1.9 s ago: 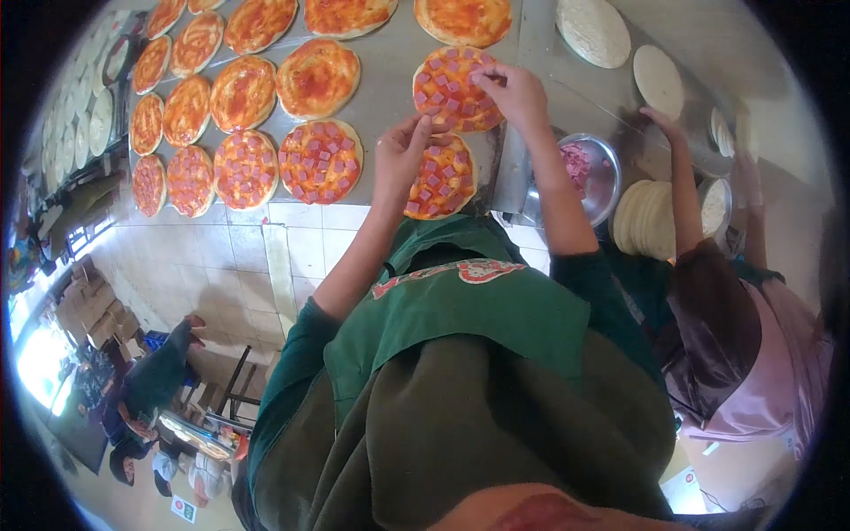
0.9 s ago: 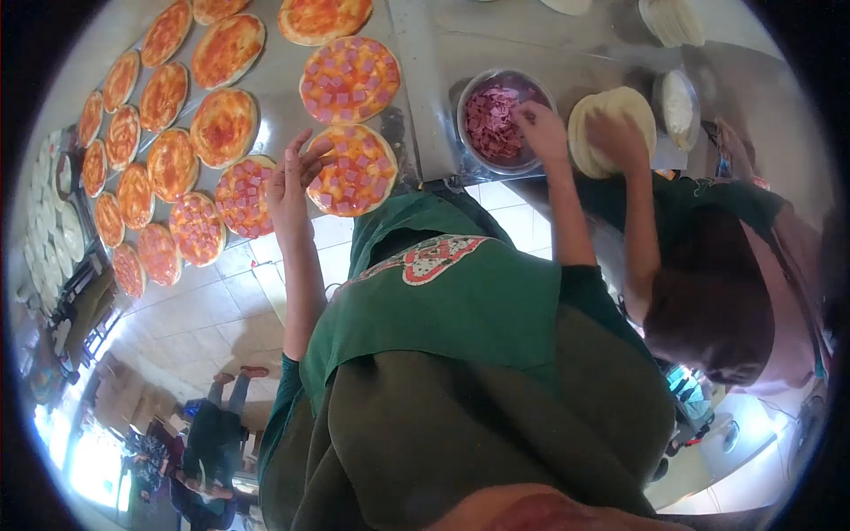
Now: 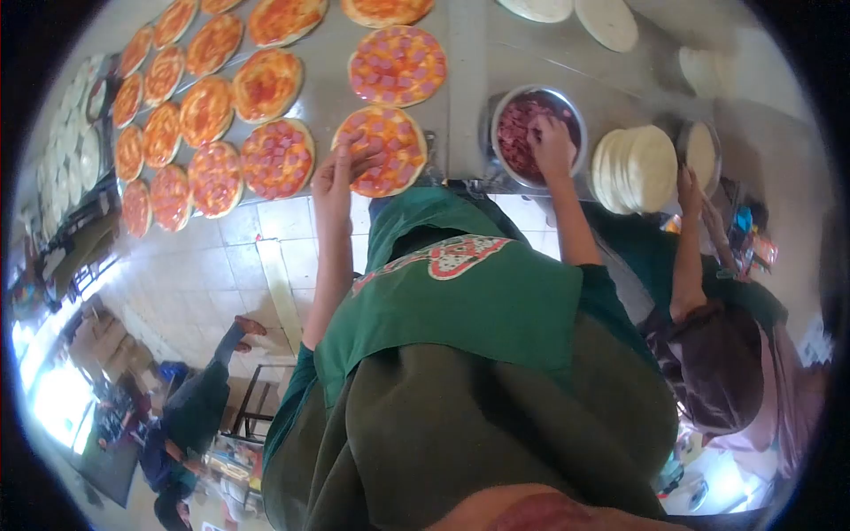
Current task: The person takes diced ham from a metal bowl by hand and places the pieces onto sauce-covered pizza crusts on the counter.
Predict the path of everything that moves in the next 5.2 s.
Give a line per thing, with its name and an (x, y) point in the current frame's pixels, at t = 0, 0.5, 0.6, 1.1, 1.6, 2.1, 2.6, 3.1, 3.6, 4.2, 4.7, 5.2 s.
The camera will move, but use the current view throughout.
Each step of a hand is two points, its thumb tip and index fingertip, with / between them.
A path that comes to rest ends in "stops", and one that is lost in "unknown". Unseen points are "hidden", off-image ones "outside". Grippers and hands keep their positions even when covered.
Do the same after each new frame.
handful of diced ham: hidden (517, 115) (460, 127) (384, 144) (376, 133) (363, 148) (362, 157) (362, 165) (401, 195) (432, 195) (490, 159) (537, 137)
left hand: (344, 146)/(360, 134) (354, 151)/(365, 138) (372, 148)/(385, 137) (371, 145)/(383, 140) (365, 131)/(378, 127) (361, 132)/(371, 132) (350, 149)/(361, 147) (348, 158)/(358, 153) (381, 178)/(394, 177) (416, 170)/(424, 182) (491, 139)/(506, 138) (535, 118)/(550, 123)
right hand: (531, 132)/(534, 125) (516, 111)/(515, 106) (461, 126)/(458, 118) (392, 143)/(397, 135) (389, 131)/(384, 121) (404, 87)/(407, 78) (407, 58)/(415, 47) (564, 145)/(566, 138) (528, 152)/(537, 127) (553, 133)/(545, 129) (523, 146)/(533, 125) (570, 135)/(561, 123)

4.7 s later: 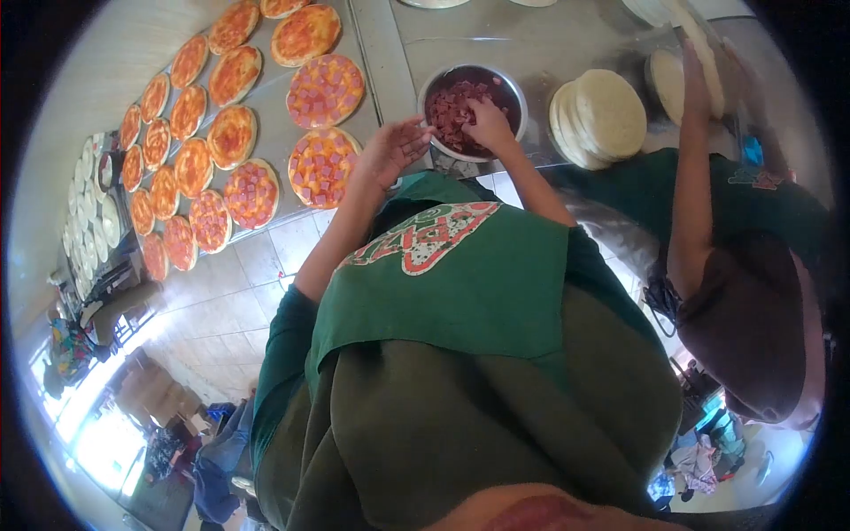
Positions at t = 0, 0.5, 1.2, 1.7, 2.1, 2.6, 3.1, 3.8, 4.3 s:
handful of diced ham: (409, 143) (461, 111) (461, 109) (467, 108) (470, 107) (450, 113) (332, 152) (220, 199) (211, 181)
left hand: (401, 125)/(421, 120) (451, 93)/(472, 93) (457, 89)/(472, 86) (460, 93)/(471, 93) (465, 92)/(478, 96) (448, 103)/(458, 101) (323, 138)/(335, 130) (210, 195)/(218, 189) (199, 174)/(208, 168)
right hand: (463, 126)/(466, 103) (487, 96)/(479, 89) (504, 101)/(499, 89) (486, 107)/(490, 97) (484, 109)/(491, 100) (462, 107)/(464, 97) (316, 140)/(314, 132) (214, 169)/(218, 166) (239, 109)/(246, 103)

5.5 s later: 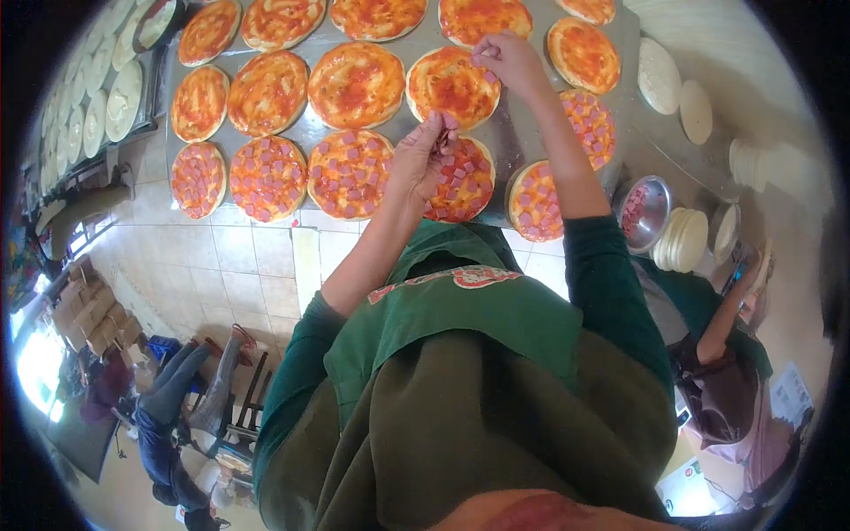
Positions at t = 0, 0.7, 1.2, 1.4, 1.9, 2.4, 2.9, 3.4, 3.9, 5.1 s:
handful of diced ham: (442, 139) (447, 125) (432, 133) (427, 134) (432, 127) (417, 135) (414, 126) (415, 136) (411, 136) (405, 149)
left hand: (433, 114)/(446, 120) (434, 99)/(448, 102) (416, 107)/(432, 111) (410, 108)/(426, 113) (419, 100)/(436, 104) (394, 109)/(421, 108) (381, 109)/(417, 102) (380, 116)/(422, 110) (374, 122)/(414, 113) (386, 121)/(411, 109)
right hand: (475, 56)/(481, 54) (490, 74)/(473, 63) (455, 50)/(452, 39) (450, 48)/(448, 34) (436, 107)/(432, 97) (432, 57)/(436, 49) (420, 98)/(415, 89) (431, 74)/(435, 69) (417, 88)/(419, 77) (416, 143)/(403, 136)

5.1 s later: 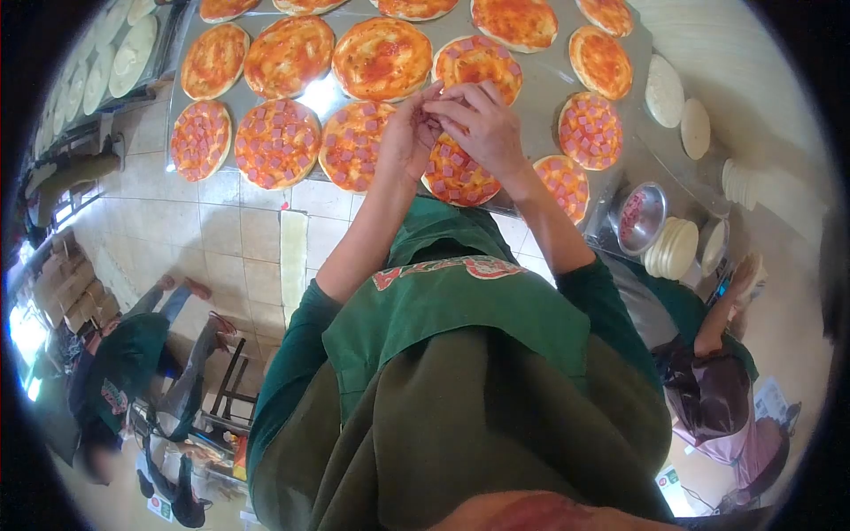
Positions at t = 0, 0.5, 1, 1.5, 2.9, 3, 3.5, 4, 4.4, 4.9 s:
handful of diced ham: (432, 123) (433, 126) (437, 125) (438, 129) (441, 127) (438, 129) (430, 139) (433, 131) (430, 143) (427, 140)
left hand: (417, 93)/(441, 86) (425, 94)/(445, 88) (429, 102)/(443, 105) (427, 106)/(445, 111) (435, 112)/(446, 114) (430, 111)/(442, 113) (420, 124)/(434, 123) (426, 113)/(438, 114) stops
right hand: (447, 117)/(437, 108) (451, 120)/(449, 112) (455, 100)/(455, 95) (455, 105)/(449, 98) (462, 110)/(455, 99) (466, 95)/(460, 85) (441, 67)/(443, 53) (448, 114)/(445, 105) (460, 114)/(459, 109) (450, 88)/(461, 78)

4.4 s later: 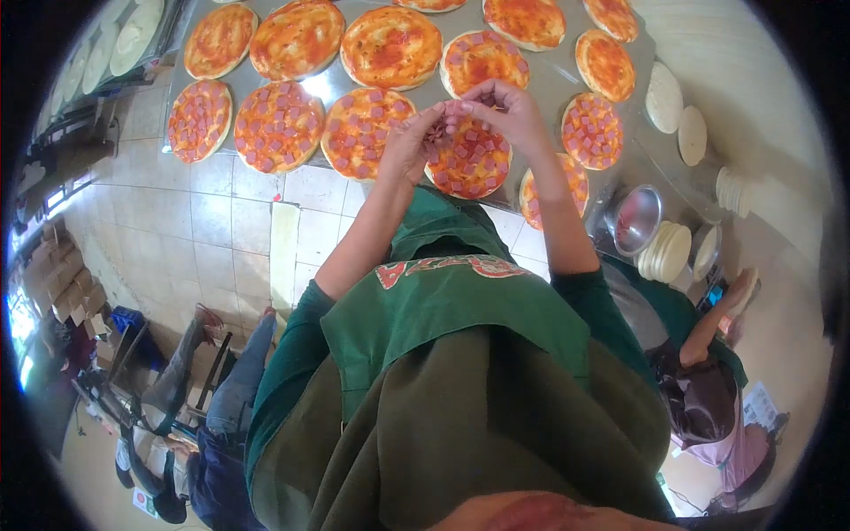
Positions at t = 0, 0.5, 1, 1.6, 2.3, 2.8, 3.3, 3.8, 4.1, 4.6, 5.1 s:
handful of diced ham: (437, 131) (434, 129) (444, 128) (446, 123) (472, 130) (472, 131) (487, 130) (475, 124) (475, 126) (477, 133) (481, 131)
left hand: (438, 106)/(450, 108) (434, 105)/(447, 107) (439, 102)/(454, 106) (423, 87)/(468, 96) (473, 107)/(483, 118) (471, 111)/(480, 119) (487, 107)/(497, 116) (469, 94)/(495, 98) (464, 95)/(496, 99) (474, 99)/(498, 109) (471, 100)/(501, 104)
right hand: (470, 104)/(468, 100) (460, 79)/(471, 70) (480, 91)/(476, 88) (469, 106)/(472, 100) (499, 116)/(505, 113) (500, 100)/(509, 102) (516, 112)/(513, 107) (519, 92)/(527, 95) (508, 113)/(511, 104) (498, 121)/(503, 114) (529, 83)/(533, 84)

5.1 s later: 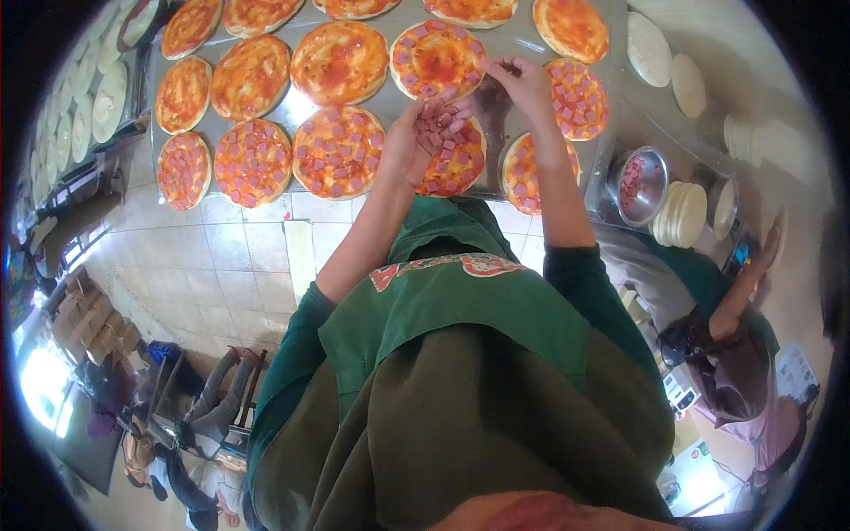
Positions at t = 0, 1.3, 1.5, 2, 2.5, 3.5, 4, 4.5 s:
handful of diced ham: (438, 127) (423, 135) (420, 133) (430, 119) (416, 119) (413, 96) (423, 102) (410, 98)
left hand: (420, 99)/(454, 95) (406, 108)/(436, 105) (406, 108)/(434, 101) (407, 83)/(442, 80) (408, 80)/(438, 85) (394, 59)/(438, 68) (398, 67)/(442, 75) (384, 60)/(432, 63)
right hand: (486, 64)/(493, 63) (442, 86)/(447, 83) (424, 63)/(432, 60) (435, 90)/(437, 83) (426, 89)/(433, 83) (431, 71)/(433, 59) (458, 48)/(467, 49) (445, 58)/(450, 54)

